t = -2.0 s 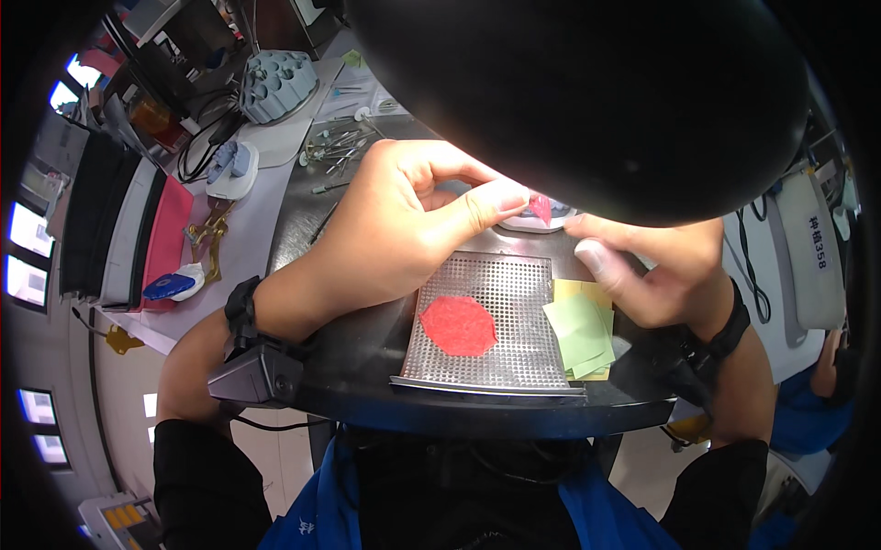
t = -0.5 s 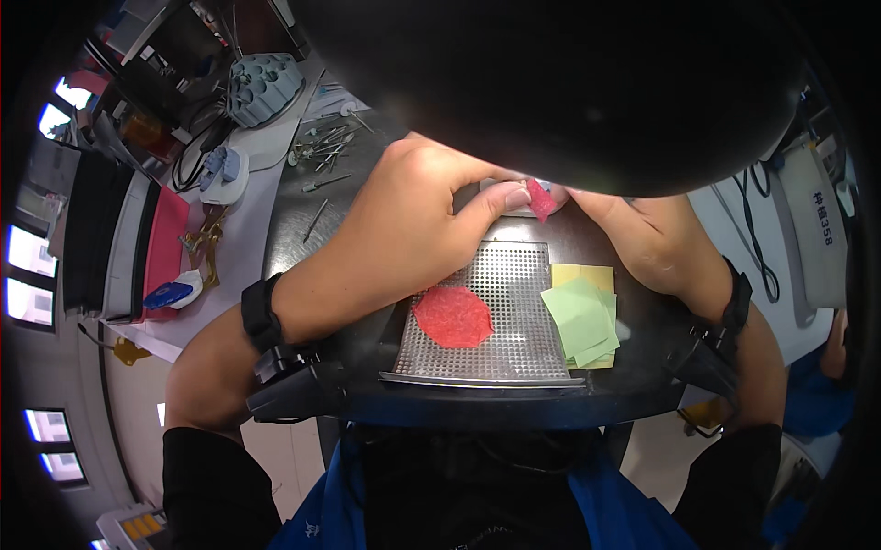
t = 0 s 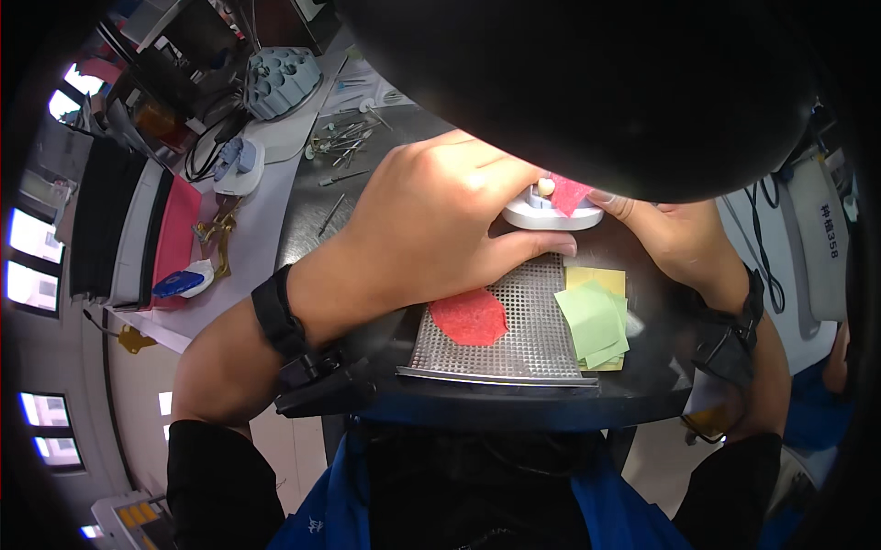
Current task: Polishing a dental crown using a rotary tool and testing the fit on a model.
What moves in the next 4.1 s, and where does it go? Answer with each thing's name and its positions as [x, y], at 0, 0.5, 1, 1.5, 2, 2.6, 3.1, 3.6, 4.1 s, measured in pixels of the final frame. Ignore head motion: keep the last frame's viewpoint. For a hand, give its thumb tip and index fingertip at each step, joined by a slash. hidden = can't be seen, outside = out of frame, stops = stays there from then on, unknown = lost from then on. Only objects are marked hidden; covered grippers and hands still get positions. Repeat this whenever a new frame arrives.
dental model on white base: [553, 208] [558, 225] [565, 222] [531, 204] [538, 207] [536, 199] stops
small ivory dental crown: [545, 186] [547, 200] hidden hidden hidden hidden [583, 277] [586, 304] [584, 315]
red articulating paper strip: [569, 195] [566, 205] [563, 202] [543, 212] [543, 212] [538, 225] [549, 200] stops
rotary handpiece with polishing disc: hidden hidden hidden hidden hidden hidden hidden [660, 246] [654, 281]
left hand: [558, 244]/[532, 185] [564, 254]/[510, 218] [562, 250]/[517, 210] [510, 214]/[505, 168] [512, 195]/[518, 183] [533, 207]/[538, 194] [565, 291]/[594, 274] [568, 307]/[593, 296] [563, 319]/[580, 312]
right hand: [595, 191]/[582, 173] [592, 196]/[586, 184] [590, 192]/[588, 176] [574, 209]/[573, 193] [576, 207]/[579, 196] [604, 165]/[609, 144] [650, 101]/[650, 89] [605, 274]/[639, 198] [585, 323]/[661, 255]

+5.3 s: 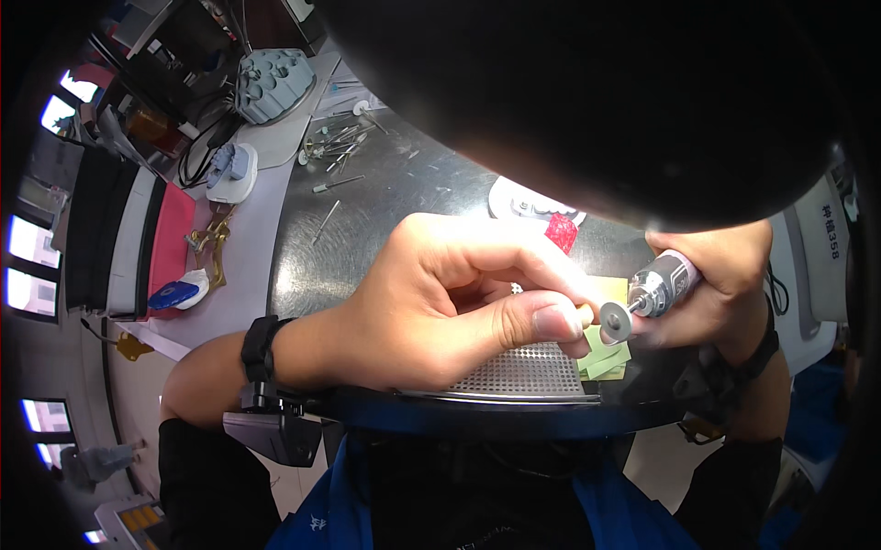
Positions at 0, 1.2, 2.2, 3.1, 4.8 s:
dental model on white base: [534, 203] [534, 203] [544, 204] [546, 193] [578, 261]
small ivory dental crown: [584, 315] [586, 287] hidden [534, 201] hidden
red articulating paper strip: [560, 232] [560, 232] [560, 232] [529, 274] hidden
left hand: [571, 324]/[586, 312] [567, 300]/[608, 273] [525, 214]/[527, 193] [515, 236]/[525, 197] [576, 332]/[574, 199]
right hand: [588, 323]/[665, 260] [586, 295]/[660, 259] [620, 111]/[620, 89] [577, 256]/[563, 249] [579, 254]/[600, 216]

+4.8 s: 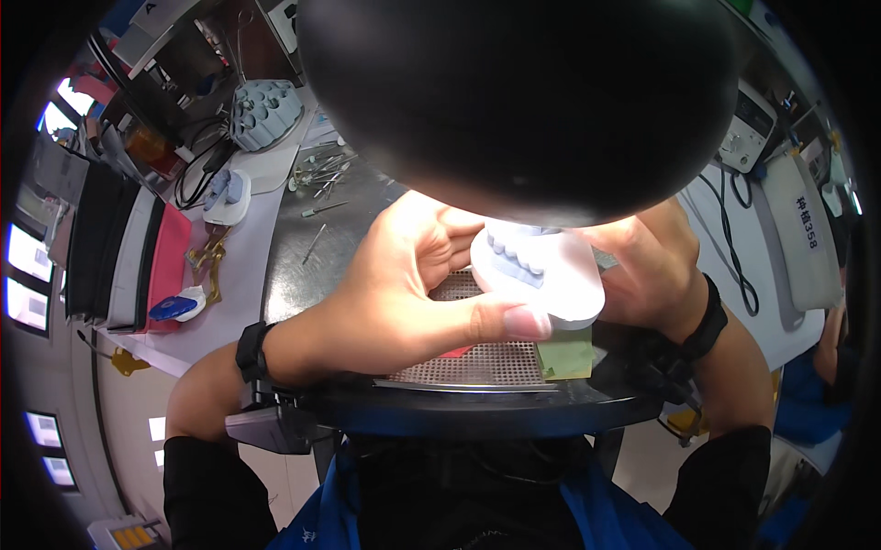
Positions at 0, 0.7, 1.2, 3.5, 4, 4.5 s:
dental model on white base: [540, 271] [557, 341] [553, 354] [475, 223] stops
small ivory dental crown: hidden [598, 263] [622, 270] hidden hidden hidden
left hand: [533, 332]/[532, 216] [504, 491]/[564, 231] [469, 527]/[579, 229] unknown
right hand: [540, 264]/[554, 229] [557, 292]/[609, 241] [576, 303]/[645, 255] [607, 180]/[605, 168] [579, 166]/[574, 153] [579, 169]/[562, 154]

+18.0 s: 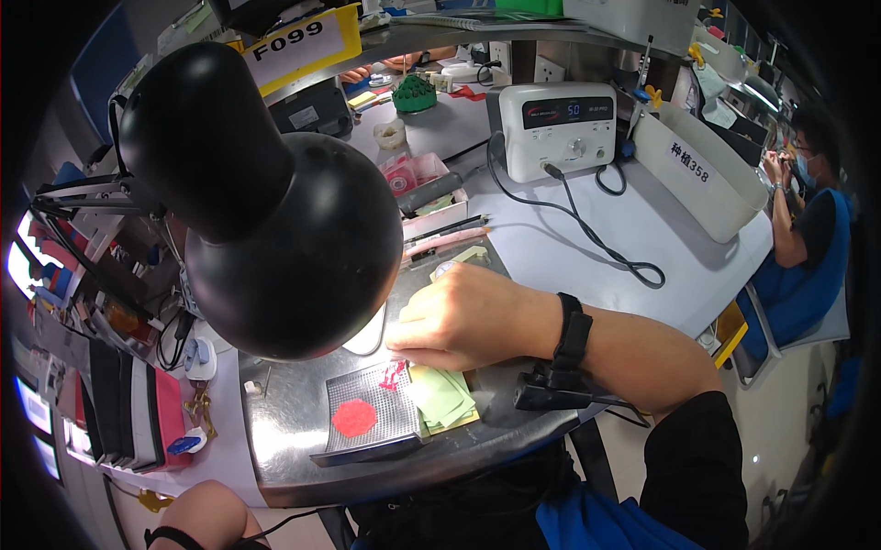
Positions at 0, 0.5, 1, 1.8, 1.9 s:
right hand: [408, 355]/[416, 342] [407, 353]/[413, 342] [403, 356]/[407, 345] [421, 340]/[408, 323] [429, 341]/[416, 327]

